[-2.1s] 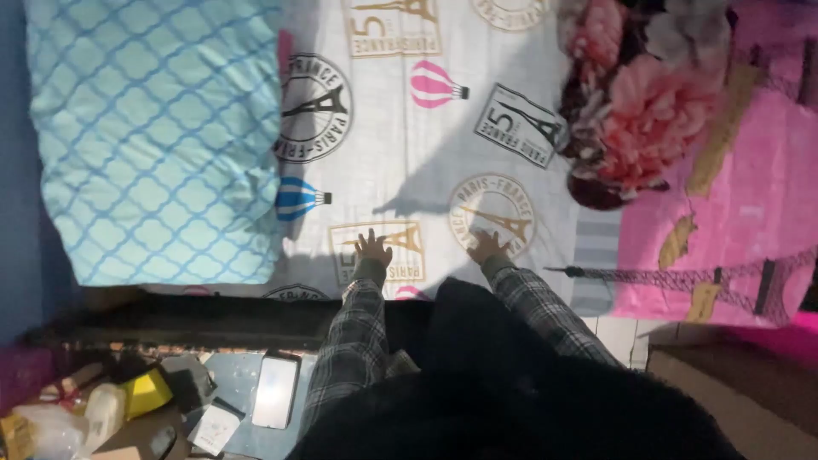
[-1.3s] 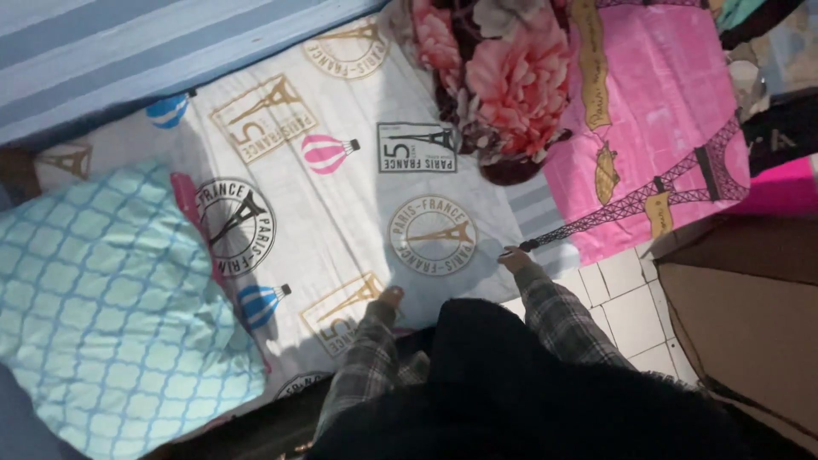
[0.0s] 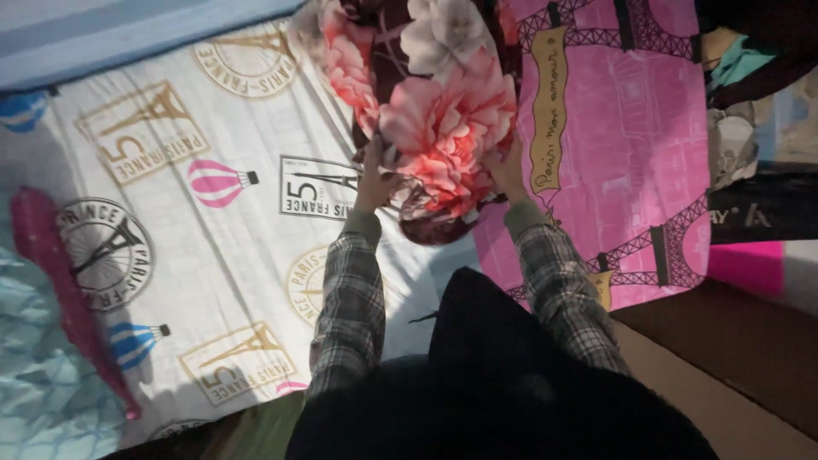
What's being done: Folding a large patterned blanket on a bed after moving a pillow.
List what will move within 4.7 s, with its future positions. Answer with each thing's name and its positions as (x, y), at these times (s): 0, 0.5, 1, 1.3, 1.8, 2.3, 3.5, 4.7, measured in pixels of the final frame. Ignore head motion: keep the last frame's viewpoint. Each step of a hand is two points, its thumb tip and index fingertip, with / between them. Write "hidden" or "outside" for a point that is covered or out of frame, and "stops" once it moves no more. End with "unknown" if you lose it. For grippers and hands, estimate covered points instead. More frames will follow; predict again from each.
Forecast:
maroon floral blanket: (428, 115) (417, 130) (403, 151) (395, 167) (324, 260) (314, 257) (280, 301) (271, 308)
left hand: (412, 177)/(377, 136) (400, 218)/(392, 211) (337, 293)/(339, 297) (317, 340)/(321, 332) (251, 360)/(245, 351) (194, 343)/(147, 333) (149, 360)/(200, 350) (125, 333)/(134, 320)
right hand: (490, 154)/(523, 125) (443, 177)/(445, 190) (375, 274)/(384, 276) (356, 307)/(360, 301) (269, 351)/(274, 364) (299, 308)/(312, 288) (248, 368)/(249, 341) (253, 413)/(210, 398)

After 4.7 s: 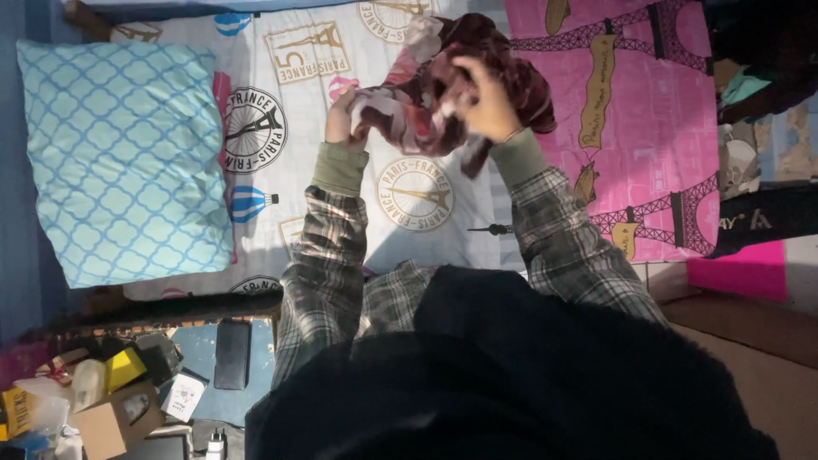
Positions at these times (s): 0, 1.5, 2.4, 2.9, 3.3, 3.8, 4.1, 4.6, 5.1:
maroon floral blanket: (445, 92) (475, 89) (461, 113) (461, 121) (461, 121) (470, 120) (476, 113) (507, 130) (525, 137)
left hand: (352, 86)/(358, 81) (450, 104)/(437, 88) (373, 104)/(387, 118) (438, 107)/(447, 101) (430, 137)/(428, 118) (437, 124)/(451, 118) (508, 119)/(506, 111) (464, 124)/(473, 95) (452, 133)/(463, 119)
right hand: (456, 103)/(454, 62) (470, 86)/(460, 93) (517, 64)/(507, 59) (435, 128)/(440, 120) (475, 97)/(472, 88) (468, 143)/(479, 109) (456, 176)/(459, 125) (499, 169)/(509, 133) (554, 174)/(568, 151)

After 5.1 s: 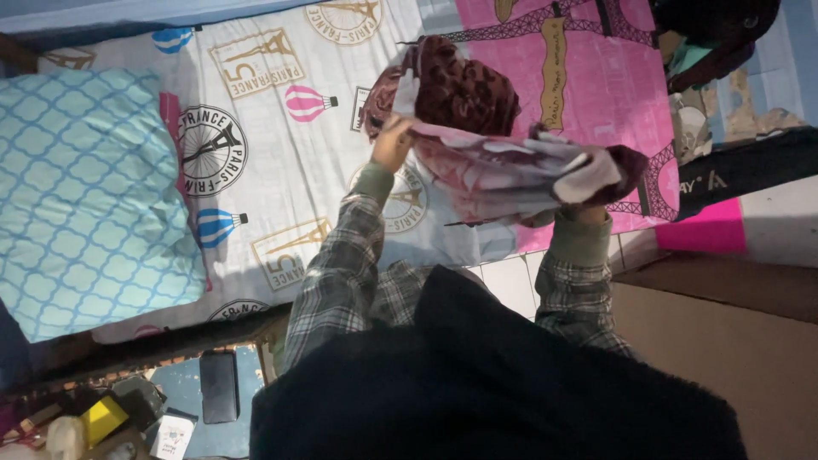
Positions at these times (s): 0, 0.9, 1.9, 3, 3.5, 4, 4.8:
maroon floral blanket: (483, 134) (441, 148) (449, 150) (441, 159) (463, 160) (439, 163) (454, 164)
left hand: (412, 135)/(421, 121) (383, 157)/(383, 171) (389, 183)/(385, 166) (388, 176)/(389, 160) (324, 176)/(320, 156) (418, 167)/(418, 158) (335, 181)/(341, 173)
right hand: (515, 168)/(525, 144) (484, 156)/(489, 141) (519, 160)/(525, 149) (478, 171)/(493, 147) (514, 139)/(532, 128) (398, 185)/(404, 155) (508, 155)/(521, 144)

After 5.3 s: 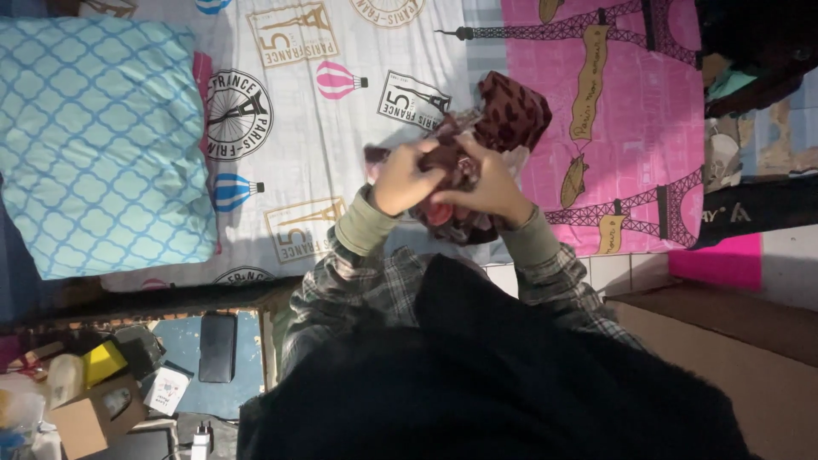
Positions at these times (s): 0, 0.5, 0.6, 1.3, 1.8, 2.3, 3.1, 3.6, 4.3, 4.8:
maroon floral blanket: (470, 153) (477, 156) (480, 157) (474, 156) (473, 159) (494, 148) (468, 152) stops
left hand: (447, 171)/(453, 153) (416, 163)/(401, 163) (410, 161)/(404, 157) (423, 139)/(441, 136) (457, 169)/(446, 137) (399, 179)/(390, 166) (438, 165)/(433, 175) (436, 165)/(435, 175) (459, 157)/(461, 166) (453, 174)/(453, 172)
right hand: (426, 191)/(445, 138) (486, 151)/(497, 121) (509, 146)/(514, 123) (485, 143)/(502, 119) (450, 159)/(461, 146) (553, 112)/(572, 96) (459, 127)/(469, 112) (494, 123)/(468, 111) (442, 174)/(449, 118) (431, 210)/(440, 142)

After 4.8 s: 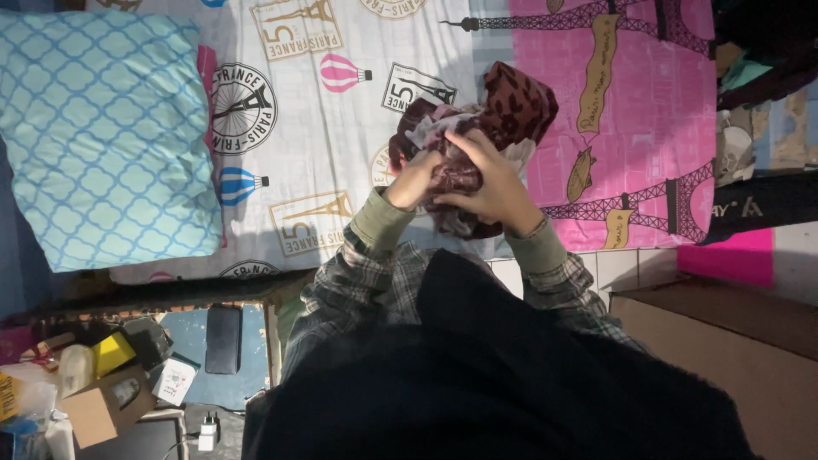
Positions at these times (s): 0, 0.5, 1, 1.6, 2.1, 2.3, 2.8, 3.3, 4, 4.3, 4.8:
maroon floral blanket: (470, 143) (473, 144) (475, 146) (481, 144) (483, 149) (489, 153) (498, 148) stops
left hand: (457, 168)/(457, 165) (449, 170)/(449, 164) (447, 167)/(445, 135) (480, 191)/(479, 183) (457, 191)/(463, 166) (436, 164)/(431, 148) (420, 166)/(408, 156) (391, 132)/(390, 146) (414, 177)/(406, 175) (409, 180)/(396, 179) (409, 160)/(391, 165)
right hand: (435, 204)/(444, 136) (448, 189)/(457, 155) (485, 169)/(477, 155) (492, 174)/(493, 165) (500, 185)/(503, 175) (549, 180)/(572, 159) (684, 116)/(686, 112) (711, 118)/(715, 103) (739, 132)/(691, 141) (732, 127)/(695, 129) (729, 123)/(687, 134)

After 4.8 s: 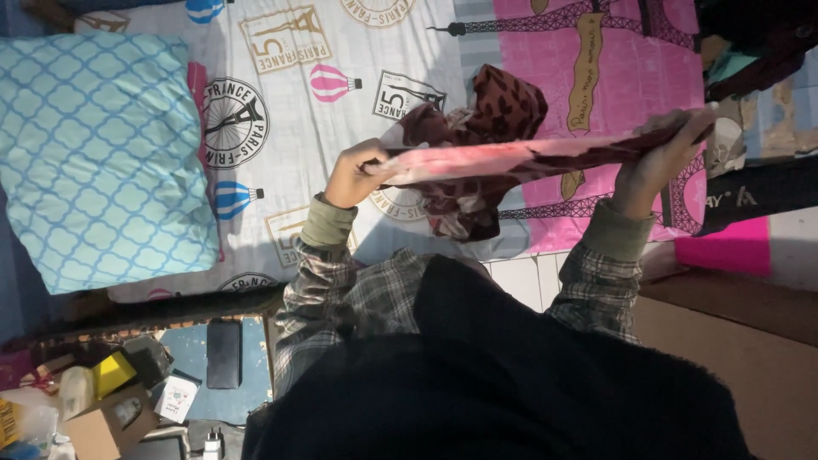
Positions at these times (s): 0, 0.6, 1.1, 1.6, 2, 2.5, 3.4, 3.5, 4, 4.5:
left hand: (399, 166)/(381, 172) (421, 152)/(410, 158) (465, 175)/(448, 151) (422, 176)/(419, 148) (427, 174)/(436, 159) (425, 159)/(439, 168) (471, 188)/(473, 179) (448, 171)/(452, 168) (445, 158)/(448, 150) (465, 168)/(461, 153)
right hand: (710, 115)/(671, 128) (593, 115)/(623, 115) (454, 188)/(454, 175) (565, 137)/(563, 130) (638, 111)/(621, 128) (620, 124)/(602, 134) (623, 122)/(605, 132) (631, 120)/(613, 131) (519, 132)/(544, 133) (448, 187)/(464, 188)

